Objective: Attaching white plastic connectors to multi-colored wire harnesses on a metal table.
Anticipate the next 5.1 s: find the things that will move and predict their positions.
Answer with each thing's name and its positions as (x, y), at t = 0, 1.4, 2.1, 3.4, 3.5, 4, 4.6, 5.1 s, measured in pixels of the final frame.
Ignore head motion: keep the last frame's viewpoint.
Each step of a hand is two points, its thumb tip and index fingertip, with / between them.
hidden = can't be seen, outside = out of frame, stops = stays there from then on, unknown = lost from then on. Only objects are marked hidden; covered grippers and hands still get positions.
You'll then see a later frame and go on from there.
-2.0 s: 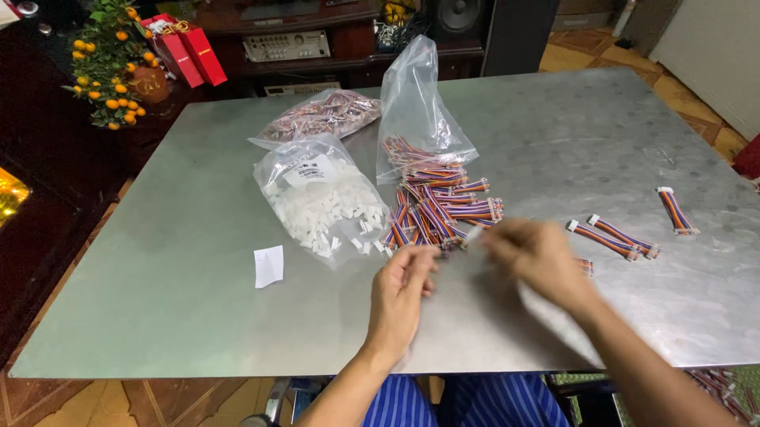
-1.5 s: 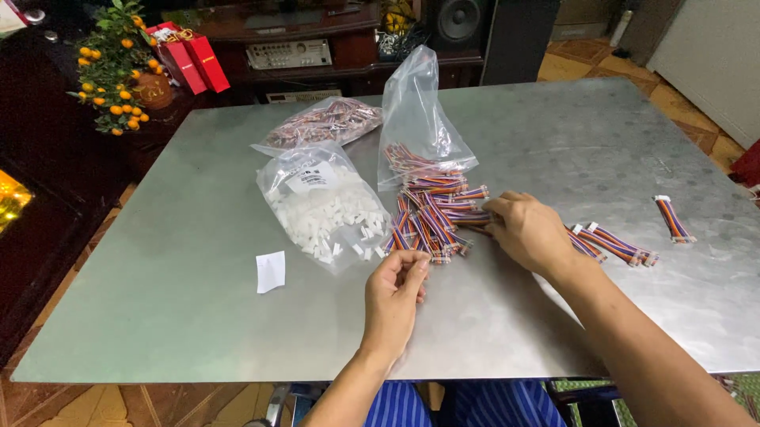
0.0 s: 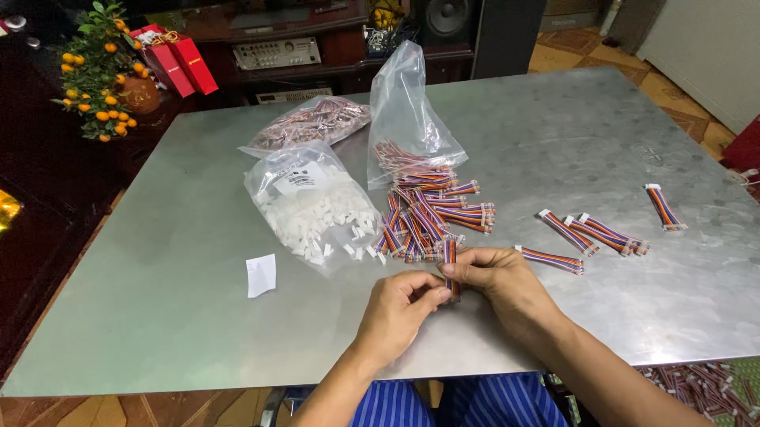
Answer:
multi-colored wire harness: (450, 266) (431, 268) (454, 251) (442, 267) (443, 268) stops
white plastic connector: hidden hidden (380, 261) (423, 260) (423, 260) (425, 263) (428, 268) (430, 271)
left hand: (448, 292)/(452, 299) (424, 266)/(419, 275) (375, 274)/(378, 255) (415, 258)/(426, 247) (417, 258)/(426, 248) (420, 259)/(429, 249) (422, 262)/(432, 252) (426, 265)/(434, 255)
right hand: (444, 269)/(452, 283) (427, 276)/(432, 291) (449, 254)/(450, 261) (439, 270)/(439, 277) (440, 270)/(440, 278) (440, 272)/(442, 281) (445, 270)/(445, 285) (441, 277)/(444, 288)

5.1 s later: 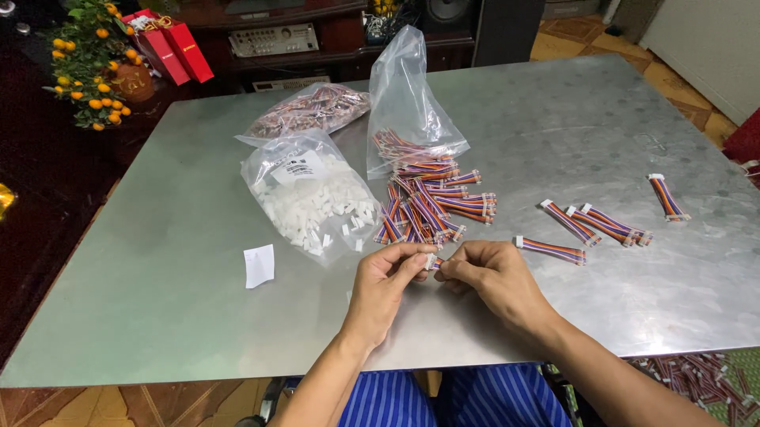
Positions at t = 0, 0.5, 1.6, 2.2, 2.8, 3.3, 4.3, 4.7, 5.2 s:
multi-colored wire harness: (442, 264) (444, 267) (442, 267) (430, 267) (439, 266) (433, 266) (450, 283) stops
left hand: (426, 255)/(433, 246) (429, 270)/(435, 253) (430, 266)/(435, 250) (425, 257)/(427, 275) (423, 253)/(416, 278) (417, 249)/(418, 271) (426, 261)/(429, 245) stops

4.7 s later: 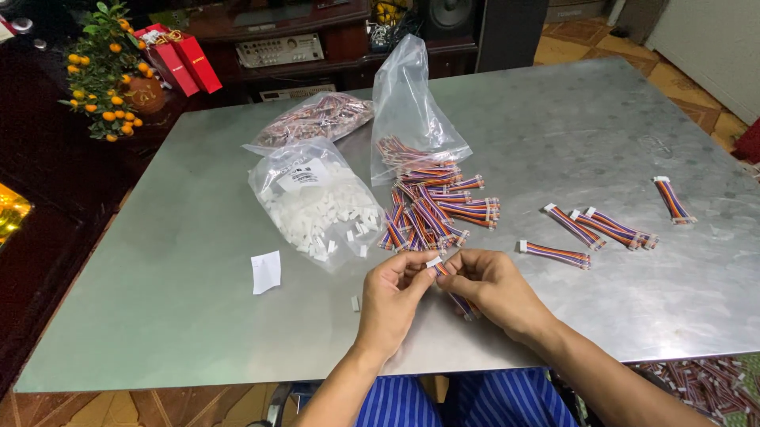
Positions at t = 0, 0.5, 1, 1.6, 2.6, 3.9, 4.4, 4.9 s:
multi-colored wire harness: (455, 292) (454, 291) (454, 284) (451, 283) (564, 223) stops
multi-colored wire harness: hidden hidden hidden hidden (469, 208) (456, 253) (453, 280) (441, 263)
white plastic connector: (433, 261) (434, 259) (434, 255) (430, 255) hidden (540, 205) stops
left hand: (433, 270)/(438, 254) (433, 268)/(438, 251) (409, 273)/(399, 273) (429, 251)/(432, 259) (420, 248)/(422, 258) (453, 282)/(454, 290) (448, 264)/(447, 261) (435, 259)/(429, 264)
right hand: (438, 278)/(447, 286) (436, 272)/(447, 282) (434, 277)/(448, 287) (430, 277)/(431, 275) (486, 207)/(483, 207) (449, 263)/(458, 274) (442, 270)/(454, 290) (439, 271)/(436, 277)

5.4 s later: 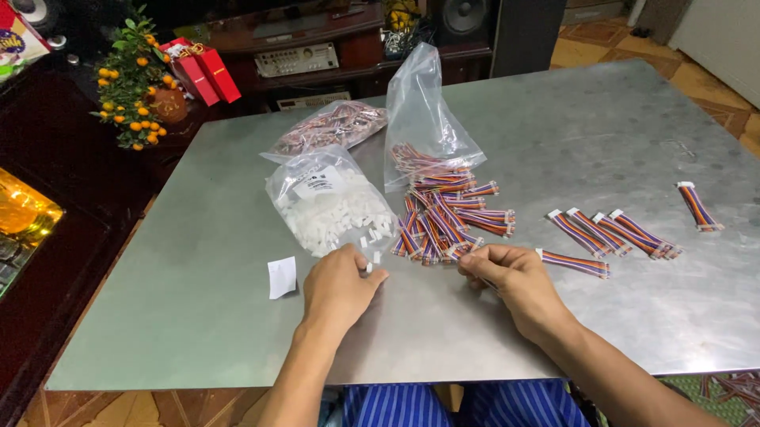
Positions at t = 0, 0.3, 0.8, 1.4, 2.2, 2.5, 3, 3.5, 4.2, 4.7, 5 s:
multi-colored wire harness: (470, 254) (458, 264) (458, 269) (462, 270) (460, 275) (458, 275) (460, 275) (460, 274) (449, 274) stops
white plastic connector: (369, 268) (393, 266) (440, 261) (445, 266) (447, 272) (448, 273) (448, 271) (448, 268) (446, 268) stops
left hand: (383, 278)/(363, 273) (420, 252)/(413, 250) (436, 259)/(442, 249) (441, 262)/(447, 252) (445, 279)/(449, 262) (444, 278)/(451, 263) (445, 277)/(452, 260) (446, 270)/(452, 258) (445, 266)/(447, 283) (441, 261)/(434, 287) (437, 260)/(434, 284)
right hand: (458, 260)/(459, 268) (458, 264)/(458, 270) (457, 269)/(458, 277) (462, 273)/(464, 280) (463, 278)/(466, 285) (459, 279)/(461, 285) (456, 283)/(463, 289) (454, 278)/(458, 285) (452, 271)/(450, 283) (449, 275)/(458, 289) (446, 279)/(454, 289)

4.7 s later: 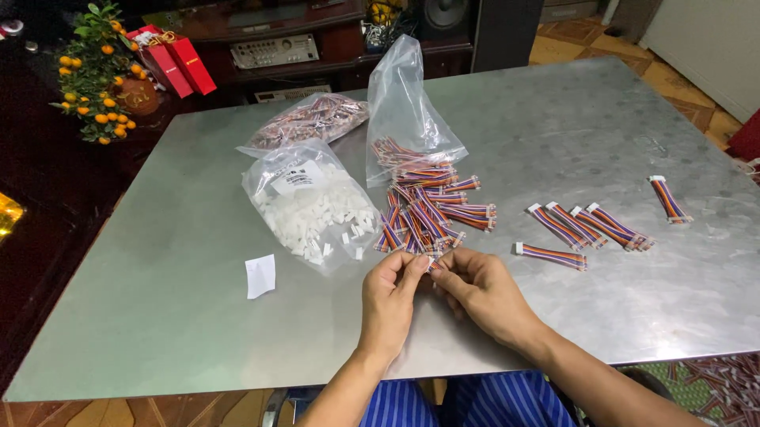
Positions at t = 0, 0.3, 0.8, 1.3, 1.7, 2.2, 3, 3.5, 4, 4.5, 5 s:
multi-colored wire harness: (437, 270) (435, 271) (552, 222) (579, 230) stops
multi-colored wire harness: hidden hidden (471, 210) (468, 213) (453, 222) (439, 241) (451, 273) (435, 262) (438, 252) stops
white plastic connector: (429, 263) (426, 263) (531, 213) (536, 217) (540, 220) (545, 224) stops
handful of white connectors: hidden hidden hidden hidden hidden hidden hidden (345, 223) (345, 223) (354, 213) (370, 248)
left hand: (425, 257)/(418, 283) (421, 256)/(418, 280) (399, 244)/(413, 246) (411, 250)/(417, 253) (421, 252)/(428, 255) (436, 270)/(441, 276) (441, 265)/(441, 259) (431, 263)/(428, 269) (355, 244)/(353, 220) (369, 211)/(357, 206) (380, 252)/(372, 249)
right hand: (432, 271)/(441, 284) (430, 275)/(438, 285) (524, 224)/(537, 212) (481, 218)/(486, 219) (470, 220)/(471, 217) (438, 268)/(436, 271) (442, 261)/(448, 278) (424, 273)/(439, 291) (438, 256)/(442, 264) (434, 259)/(441, 269) (434, 257)/(434, 261)

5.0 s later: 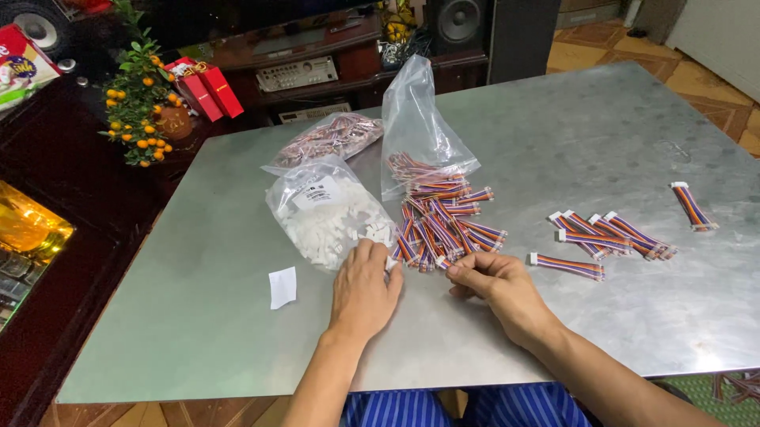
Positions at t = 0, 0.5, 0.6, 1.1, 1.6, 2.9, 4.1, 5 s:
multi-colored wire harness: (450, 267) (449, 265) (449, 266) (449, 268) (449, 267) (460, 272) (455, 278) (458, 284)
white plastic connector: hidden hidden hidden hidden (407, 272) (431, 268) (440, 274) (446, 280)
handful of white connectors: (382, 263) (388, 279) (386, 280) (369, 279) (342, 276) stops
left hand: (395, 266)/(388, 263) (391, 277)/(387, 272) (401, 284)/(393, 273) (409, 280)/(409, 275) (407, 282)/(399, 272) (431, 270)/(436, 264) (434, 272)/(443, 261) (439, 285)/(449, 268)
right hand: (449, 271)/(448, 275) (449, 269)/(450, 273) (450, 269)/(449, 274) (447, 270)/(448, 276) (446, 271)/(445, 277) (460, 275)/(463, 284) (455, 278)/(457, 292) (459, 287)/(467, 298)

